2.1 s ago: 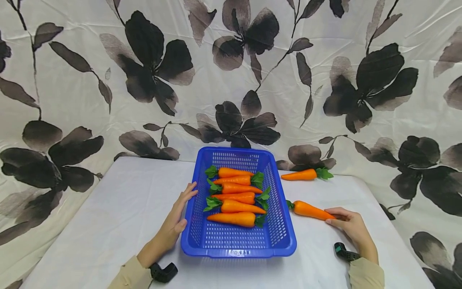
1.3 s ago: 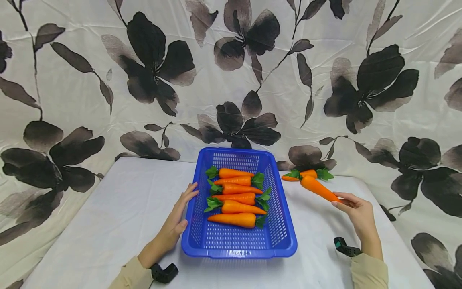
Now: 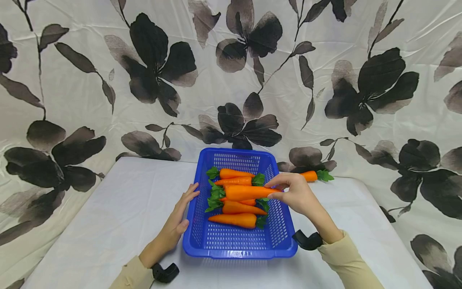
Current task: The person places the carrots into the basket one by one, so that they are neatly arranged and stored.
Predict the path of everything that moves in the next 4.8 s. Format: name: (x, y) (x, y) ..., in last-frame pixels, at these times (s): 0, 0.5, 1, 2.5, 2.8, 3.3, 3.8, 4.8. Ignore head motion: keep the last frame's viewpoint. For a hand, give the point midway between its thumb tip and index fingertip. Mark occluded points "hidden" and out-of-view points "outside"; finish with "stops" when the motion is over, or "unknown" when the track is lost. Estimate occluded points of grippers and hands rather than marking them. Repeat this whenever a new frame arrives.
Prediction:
orange carrot with green leaves: (244, 193) (232, 213) (231, 227) (233, 231) stops
right hand: (260, 190) (243, 206) (241, 217) (246, 224) (249, 211) (273, 169) (308, 158) (306, 178)

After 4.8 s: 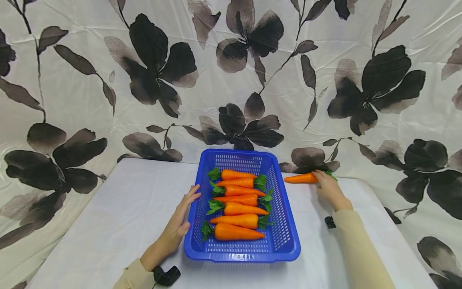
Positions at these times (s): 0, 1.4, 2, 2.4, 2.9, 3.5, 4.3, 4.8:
orange carrot with green leaves: (306, 178) (307, 184) (310, 197) (313, 206) (317, 211) (321, 192) (283, 179) (252, 191)
right hand: (309, 179) (305, 186) (309, 198) (312, 207) (316, 211) (320, 192) (288, 176) (264, 187)

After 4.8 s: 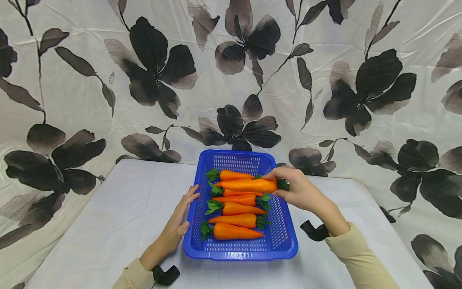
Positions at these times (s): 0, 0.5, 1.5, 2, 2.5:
orange carrot with green leaves: (253, 185) (241, 215) (244, 239) (242, 245) (242, 245)
right hand: (262, 186) (247, 210) (248, 235) (249, 239) (250, 233)

